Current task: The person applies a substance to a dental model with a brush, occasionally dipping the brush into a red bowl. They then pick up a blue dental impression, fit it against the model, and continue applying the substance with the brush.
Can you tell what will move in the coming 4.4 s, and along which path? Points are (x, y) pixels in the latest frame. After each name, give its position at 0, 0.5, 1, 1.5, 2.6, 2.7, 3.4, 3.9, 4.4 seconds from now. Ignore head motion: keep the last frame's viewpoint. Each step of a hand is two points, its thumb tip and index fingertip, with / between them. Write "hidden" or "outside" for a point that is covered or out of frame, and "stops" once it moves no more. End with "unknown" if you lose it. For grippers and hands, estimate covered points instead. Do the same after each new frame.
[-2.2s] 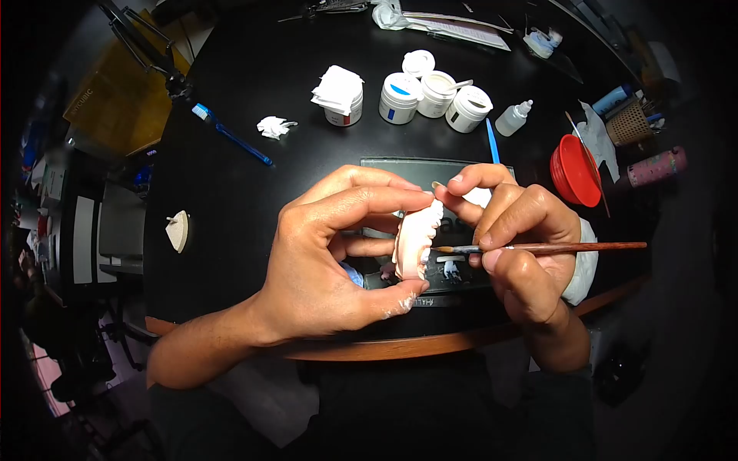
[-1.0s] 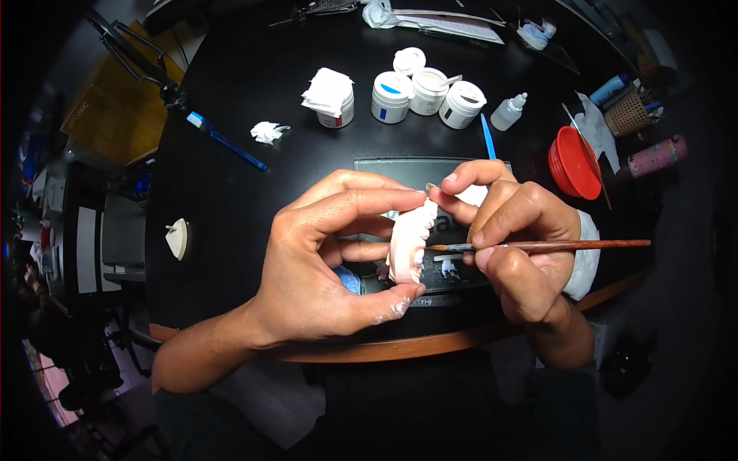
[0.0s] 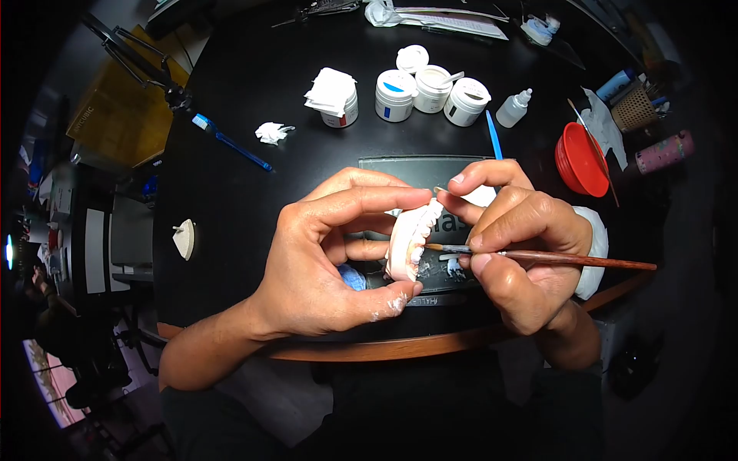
pale pink dental model: (412, 237) (411, 239) (413, 236) (405, 220) (404, 244) (404, 244) (404, 244) (403, 234) (401, 229)
brown-handled brush: (540, 257) (539, 257) (548, 257) (510, 325) (535, 251) (535, 251) (541, 255) (548, 283) (554, 259)
left hand: (413, 293)/(425, 198) (413, 293)/(426, 198) (414, 294)/(425, 190) (407, 276)/(410, 175) (410, 293)/(423, 204) (411, 293)/(421, 204) (411, 293)/(422, 204) (408, 285)/(417, 196) (411, 280)/(409, 197)
right hand: (485, 252)/(478, 250) (485, 252)/(480, 250) (494, 250)/(488, 248) (460, 308)/(454, 317) (479, 249)/(472, 250) (478, 249)/(472, 250) (484, 256)/(476, 254) (490, 289)/(493, 287) (503, 268)/(503, 255)

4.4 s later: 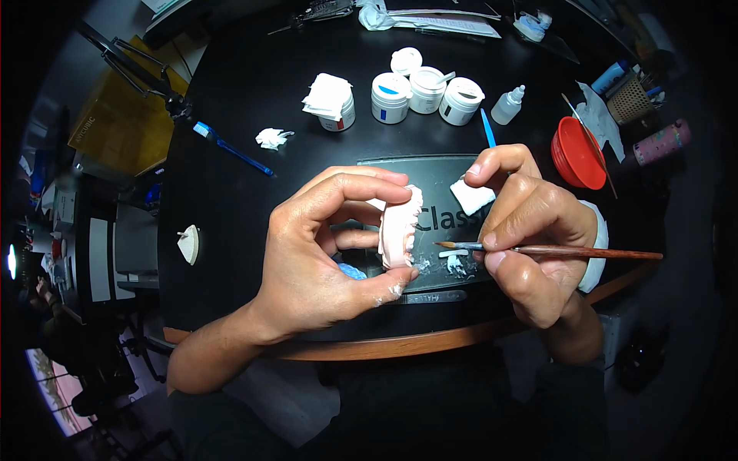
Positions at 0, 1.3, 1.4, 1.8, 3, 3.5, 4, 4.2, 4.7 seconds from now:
brown-handled brush: (549, 250) (534, 309) (549, 310) (543, 309) (633, 252) (563, 307) (555, 310) (595, 306) (583, 311)
right hand: (498, 260)/(498, 248) (504, 284)/(508, 285) (520, 281)/(523, 282) (515, 278)/(517, 280) (607, 236)/(610, 225) (540, 286)/(544, 277) (533, 289)/(536, 281) (582, 281)/(588, 274) (569, 289)/(570, 276)

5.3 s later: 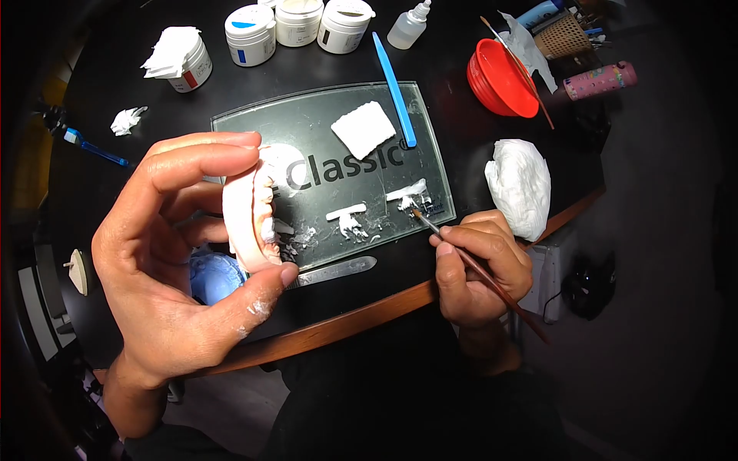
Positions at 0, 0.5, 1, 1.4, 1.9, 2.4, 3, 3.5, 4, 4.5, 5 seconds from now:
pale pink dental model: (250, 216) (253, 216) (256, 215) (261, 215) (252, 227) (252, 227) (252, 233) (248, 237) (254, 237) stops
brown-handled brush: (481, 274) (481, 275) (480, 274) (499, 279) (470, 273) (439, 284) (426, 282) (426, 281) (428, 285) (429, 287) (427, 291)
left hand: (279, 284)/(249, 156) (281, 286)/(251, 157) (284, 282)/(253, 158) (276, 272)/(266, 161) (272, 297)/(269, 159) (265, 294)/(272, 162) (261, 298)/(271, 168) (253, 286)/(265, 171) (260, 292)/(272, 173) stops
right hand: (443, 244)/(446, 232) (444, 245)/(445, 234) (445, 244)/(444, 231) (454, 259)/(460, 249) (392, 264)/(374, 252) (374, 261)/(346, 269) (370, 258)/(340, 265) (369, 258)/(339, 264) (371, 261)/(342, 267) (370, 264)/(347, 271) (365, 265)/(340, 271)

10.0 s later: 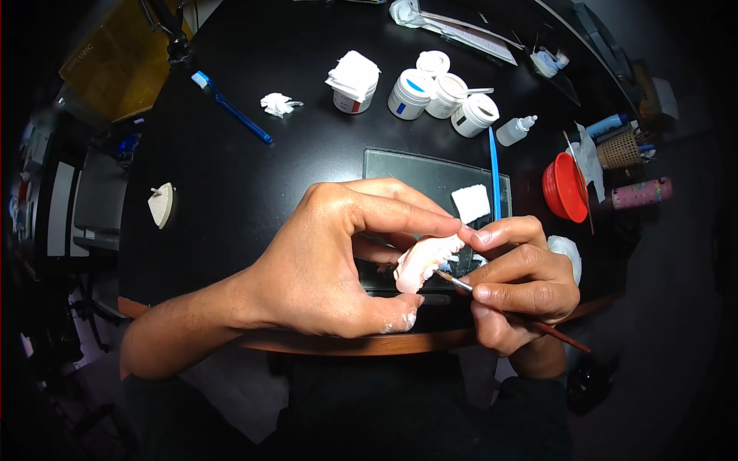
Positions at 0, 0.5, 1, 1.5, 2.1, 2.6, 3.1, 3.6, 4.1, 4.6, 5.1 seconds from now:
pale pink dental model: (423, 260) (425, 261) (434, 263) (417, 238) (408, 232) (408, 234) (407, 233) (407, 234) (408, 232) (398, 194) (360, 122)
brown-handled brush: (513, 311) (517, 312) (538, 297) (533, 297) (514, 302) (519, 291) (516, 287) (517, 288) (522, 290) (546, 277) (477, 284)
left hand: (412, 307)/(459, 232) (409, 305)/(460, 232) (425, 311)/(455, 238) (431, 287)/(433, 199) (443, 280)/(398, 201) (435, 280)/(399, 204) (428, 284)/(404, 202) (428, 284)/(404, 200) (424, 278)/(401, 192) (418, 244)/(398, 149) (393, 166)/(368, 84)
right hand: (476, 297)/(474, 291) (482, 300)/(481, 296) (500, 291)/(499, 290) (496, 272)/(502, 266) (463, 276)/(476, 269) (469, 270)/(479, 269) (467, 270)/(476, 265) (468, 269)/(478, 266) (477, 271)/(489, 263) (513, 249)/(524, 230) (446, 255)/(448, 246)

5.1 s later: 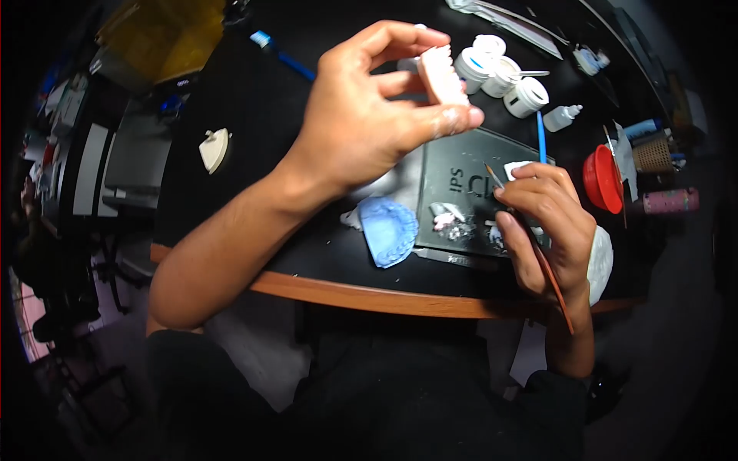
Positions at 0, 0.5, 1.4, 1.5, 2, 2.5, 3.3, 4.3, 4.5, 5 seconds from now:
pale pink dental model: (443, 78) (449, 83) (443, 101) (443, 102) (452, 106) (462, 107) (447, 101) (462, 89) (471, 100) (479, 132)
brown-handled brush: (533, 243) (654, 239) (463, 315) (461, 317) (450, 325) (615, 258) (606, 170) (619, 191) stops
blue dental impression: (387, 230) (387, 230) (387, 230) (387, 230) (387, 230) (387, 230) (387, 230) (552, 282) (618, 303) (603, 274)
left hand: (472, 119)/(449, 48) (478, 127)/(457, 51) (487, 147)/(469, 71) (488, 148)/(469, 70) (488, 150)/(470, 79) (489, 158)/(473, 71) (486, 147)/(470, 70) (482, 135)/(468, 53) (489, 152)/(476, 67) (498, 178)/(495, 95)
right hand: (505, 214)/(509, 203) (645, 201)/(644, 196) (445, 321)/(449, 314) (441, 321)/(443, 314) (436, 323)/(434, 318) (610, 254)/(617, 239) (568, 215)/(579, 181) (524, 310)/(570, 244) (597, 316)/(624, 284) (590, 296)/(613, 265)

